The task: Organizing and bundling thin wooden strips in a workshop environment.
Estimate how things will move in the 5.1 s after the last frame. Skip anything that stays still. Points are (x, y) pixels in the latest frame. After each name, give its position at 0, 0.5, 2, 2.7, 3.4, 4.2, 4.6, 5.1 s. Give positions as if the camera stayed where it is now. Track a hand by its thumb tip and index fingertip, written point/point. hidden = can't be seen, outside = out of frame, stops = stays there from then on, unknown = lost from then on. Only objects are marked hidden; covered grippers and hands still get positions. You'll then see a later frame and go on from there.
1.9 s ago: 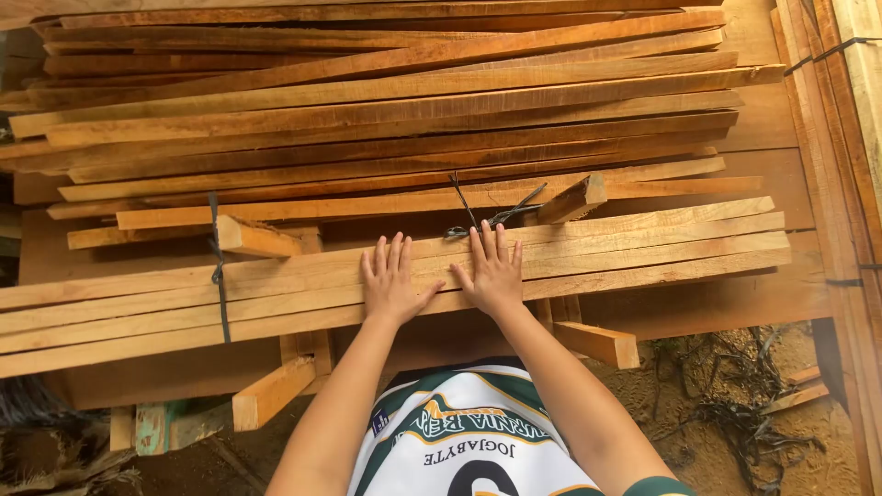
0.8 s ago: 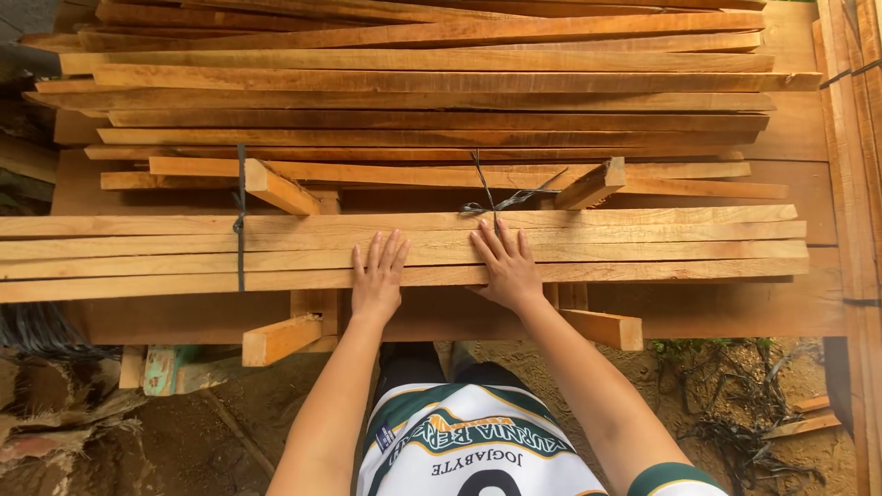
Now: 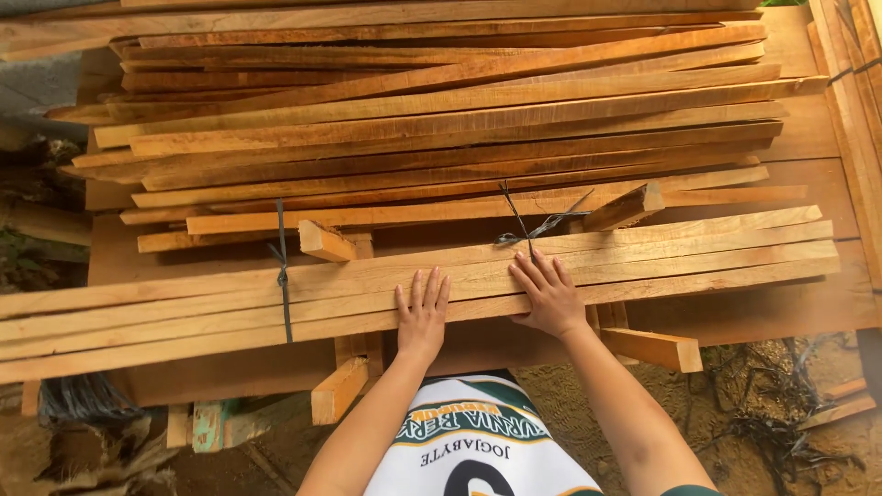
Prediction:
tied bundle of wooden strips: (425, 287) (425, 287) (424, 282) (426, 325) (429, 329) (430, 327) (429, 329) (459, 313)
left hand: (434, 320)/(447, 278) (433, 317)/(445, 277) (424, 311)/(430, 320) (435, 349)/(438, 343) (445, 337)/(446, 301) (451, 339)/(446, 301) (451, 342)/(447, 302) (618, 250)/(573, 277)
right hand: (512, 315)/(508, 263) (509, 315)/(509, 259) (455, 271)/(468, 250) (483, 344)/(483, 298) (471, 348)/(475, 302) (470, 346)/(476, 299) (475, 346)/(478, 309) (644, 273)/(588, 284)

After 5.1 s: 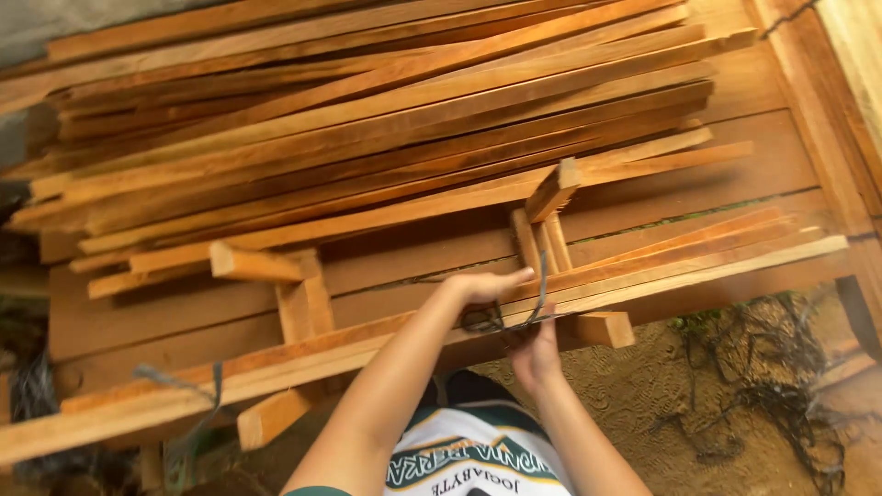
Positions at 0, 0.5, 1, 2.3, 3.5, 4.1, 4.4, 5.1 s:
tied bundle of wooden strips: (386, 344) (411, 336) (401, 346) (349, 363) (361, 334) (359, 336) (365, 340) (366, 326)
left hand: (535, 266)/(509, 292) (544, 280)/(533, 295) (530, 289)/(521, 285) (311, 346)/(355, 349) (351, 350)/(361, 343) (412, 345)/(413, 361) (463, 308)/(442, 272) (489, 307)/(472, 275)
right hand: (561, 289)/(523, 299) (549, 295)/(520, 286) (548, 310)/(520, 308) (328, 359)/(355, 343) (389, 301)/(423, 279) (476, 333)/(473, 359) (510, 304)/(509, 330) (517, 292)/(493, 298)

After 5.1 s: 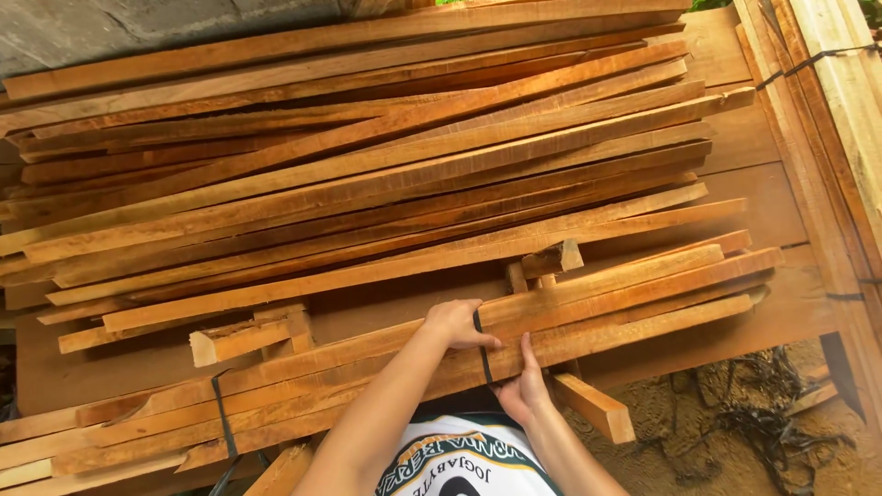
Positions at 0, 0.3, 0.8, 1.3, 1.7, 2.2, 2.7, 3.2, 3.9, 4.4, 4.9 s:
tied bundle of wooden strips: (369, 369) (373, 371) (366, 389) (358, 394) (355, 381) (343, 382) (334, 362) (347, 351) (320, 358) (354, 365) (340, 359)
left hand: (497, 350)/(477, 312) (500, 356)/(481, 307) (394, 422)/(378, 369) (384, 417)/(387, 378) (386, 407)/(386, 364) outside/(285, 485) (183, 423)/(206, 433) (211, 417)/(221, 431) (195, 421)/(207, 431) (267, 480)/(288, 477) (379, 400)/(390, 374)
right hand: (527, 337)/(500, 338) (532, 344)/(500, 351) (474, 407)/(493, 382) (382, 368)/(425, 349) (386, 358)/(423, 327) (272, 401)/(281, 381) (179, 399)/(215, 352) (193, 389)/(240, 357) (188, 389)/(183, 370) (373, 325)/(405, 310) (384, 343)/(408, 309)

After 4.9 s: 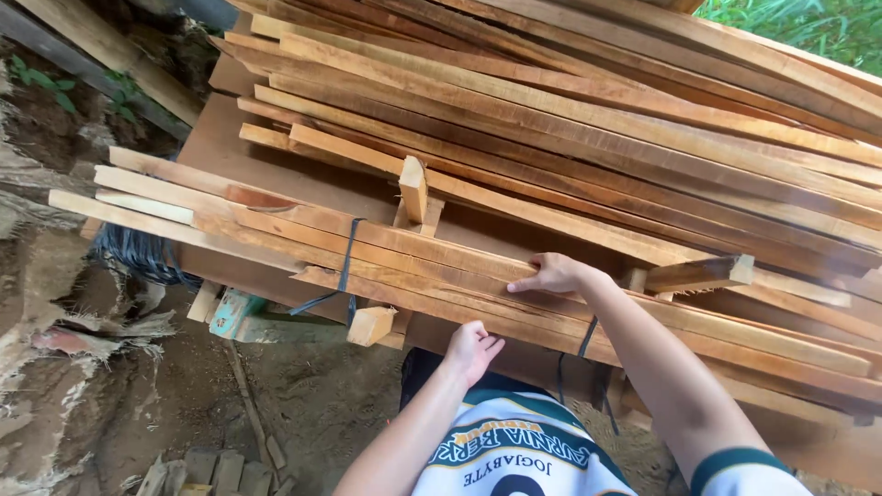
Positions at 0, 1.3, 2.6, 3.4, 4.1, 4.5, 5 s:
tied bundle of wooden strips: (462, 287) (483, 345) (487, 361) (482, 363) (471, 370) (471, 356) (460, 348)
left hand: (488, 333)/(491, 323) (516, 379)/(524, 339) (597, 415)/(611, 375) (582, 355)/(556, 368) (504, 325)/(481, 330) (502, 308)/(498, 312) (423, 347)/(444, 378)
right hand: (509, 292)/(531, 280) (576, 379)/(575, 365) (655, 382)/(615, 397) (608, 348)/(604, 373) (560, 355)/(577, 386) (571, 351)/(582, 371) (535, 319)/(543, 332)

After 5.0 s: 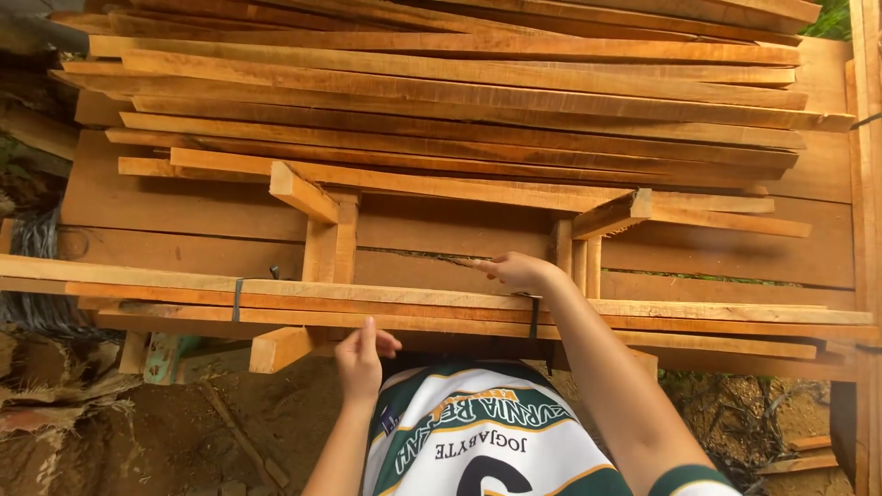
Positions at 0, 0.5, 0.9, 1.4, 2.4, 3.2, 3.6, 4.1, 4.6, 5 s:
tied bundle of wooden strips: (407, 311) (399, 310) (404, 280) (404, 296) (402, 302) (402, 305) (404, 295) (405, 291) (407, 296) (400, 293)
left hand: (366, 320)/(394, 344) (374, 285)/(386, 302) (386, 278)/(394, 294) (385, 293)/(395, 302) (379, 305)/(386, 309) (380, 303)/(387, 310) (359, 279)/(377, 309) (362, 284)/(376, 311) (364, 290)/(379, 314) (358, 303)/(373, 322)
right hand: (474, 265)/(490, 276) (437, 279)/(469, 288) (456, 261)/(489, 251) (479, 252)/(512, 265) (485, 264)/(502, 279) (496, 256)/(502, 258) (494, 263)/(507, 261) (495, 348)/(531, 275) (525, 360)/(524, 268) (527, 343)/(518, 264)

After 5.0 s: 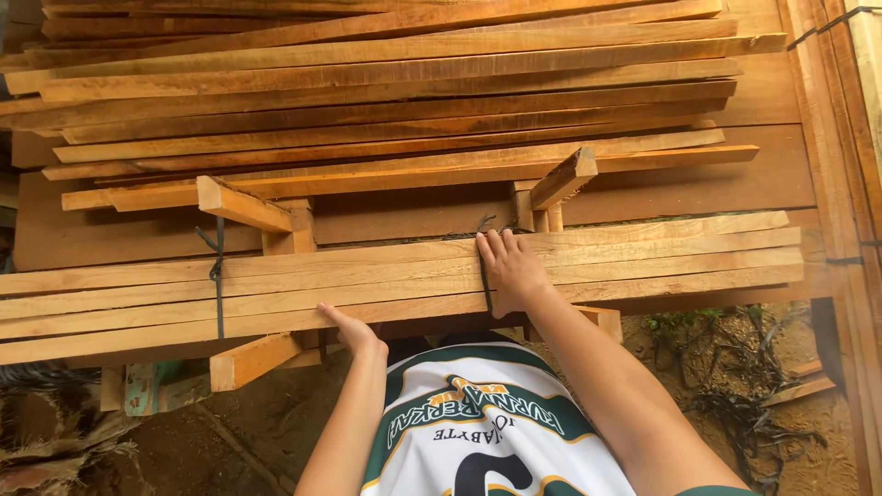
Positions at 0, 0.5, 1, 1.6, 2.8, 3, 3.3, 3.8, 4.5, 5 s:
tied bundle of wooden strips: (365, 282) (366, 285) (367, 282) (364, 278) (484, 395) (563, 428) (632, 420) (802, 327) outside outside
left hand: (321, 298)/(346, 317) (310, 298)/(333, 305) (297, 309)/(328, 294) (292, 303)/(306, 311) (362, 487)/(404, 371) outside/(472, 396) outside/(553, 415) (821, 338)/(758, 295) outside (833, 58)/(802, 88)
right hand: (502, 312)/(481, 233) (467, 253)/(494, 229) (468, 254)/(492, 231) (467, 254)/(483, 229) (770, 410)/(783, 345) (836, 483)/outside outside outside outside outside

